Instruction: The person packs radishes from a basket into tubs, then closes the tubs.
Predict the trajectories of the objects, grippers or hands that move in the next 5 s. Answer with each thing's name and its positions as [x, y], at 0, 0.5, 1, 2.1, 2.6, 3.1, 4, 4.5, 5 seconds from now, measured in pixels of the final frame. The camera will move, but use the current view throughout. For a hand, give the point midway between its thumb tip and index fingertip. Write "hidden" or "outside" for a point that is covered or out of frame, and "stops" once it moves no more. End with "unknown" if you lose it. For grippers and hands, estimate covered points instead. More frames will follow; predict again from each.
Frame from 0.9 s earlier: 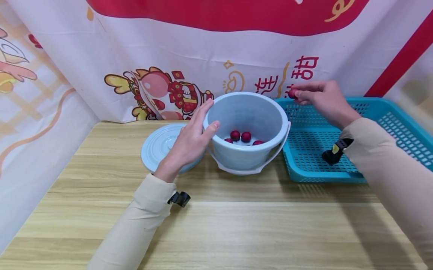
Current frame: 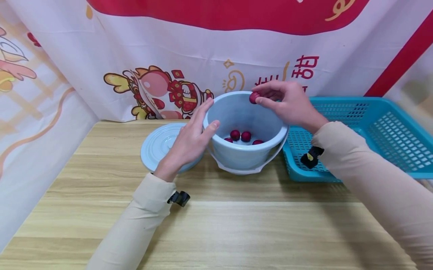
small red radish: [254, 97] [247, 111] [247, 113] [237, 141] stops
round light blue tub lid: [170, 147] [170, 147] [170, 147] [170, 147] [170, 147] [170, 147] [171, 147] [163, 149] [160, 149]
left hand: [213, 109] [214, 109] [214, 110] [177, 101] [143, 113] [135, 121] [147, 138] [142, 136] [136, 134]
right hand: [251, 96] [243, 110] [244, 113] [218, 99] [176, 112] [143, 122] unknown

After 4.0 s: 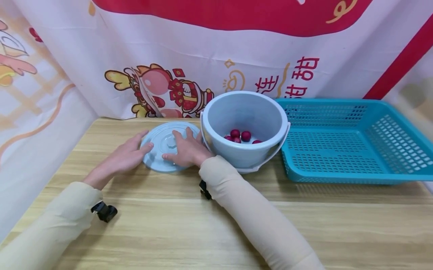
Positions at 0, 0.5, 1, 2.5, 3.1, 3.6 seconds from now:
round light blue tub lid: [171, 146] [164, 147] [160, 147] [179, 93] [237, 105] hidden
left hand: [147, 136] [143, 134] [136, 132] [153, 89] [209, 103] unknown

